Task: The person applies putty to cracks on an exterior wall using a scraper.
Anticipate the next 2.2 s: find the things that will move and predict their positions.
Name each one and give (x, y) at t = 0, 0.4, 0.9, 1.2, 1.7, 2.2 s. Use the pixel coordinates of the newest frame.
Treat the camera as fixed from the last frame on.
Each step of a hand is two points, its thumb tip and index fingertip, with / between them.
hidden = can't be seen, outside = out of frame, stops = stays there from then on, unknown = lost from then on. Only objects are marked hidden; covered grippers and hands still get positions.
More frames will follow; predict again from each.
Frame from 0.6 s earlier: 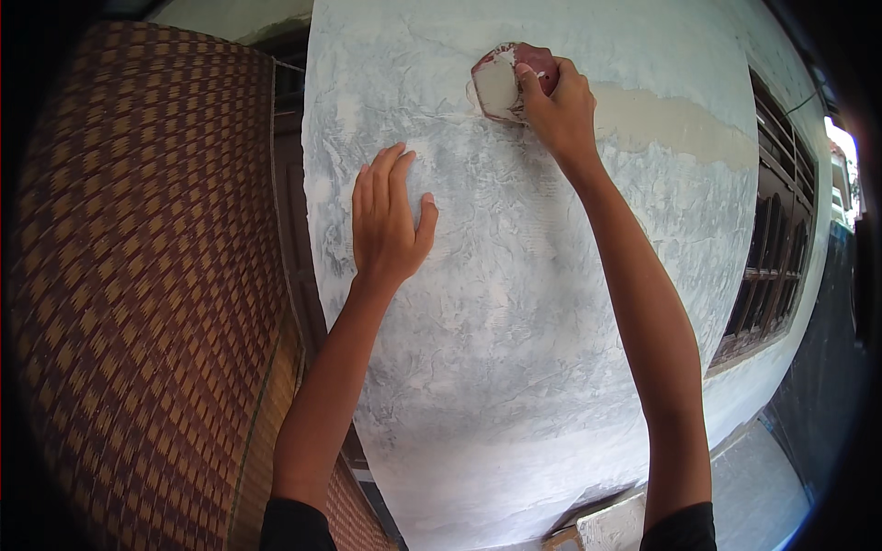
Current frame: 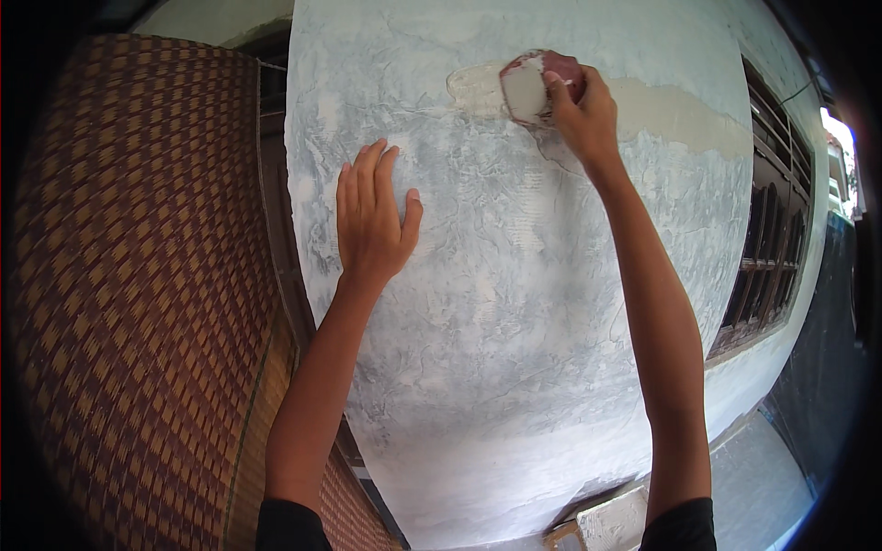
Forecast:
maroon putty scraper: (539, 85) (534, 86) (586, 88) (556, 95) (592, 86) (600, 86)
left hand: (407, 194)/(393, 148) (405, 194)/(391, 148) (408, 194)/(394, 148) (411, 194)/(396, 147) (434, 211)/(400, 146) (428, 205)/(402, 147)
right hand: (549, 74)/(566, 71) (547, 71)/(565, 68) (592, 77)/(607, 80) (566, 84)/(584, 78) (599, 76)/(612, 76) (609, 74)/(625, 78)

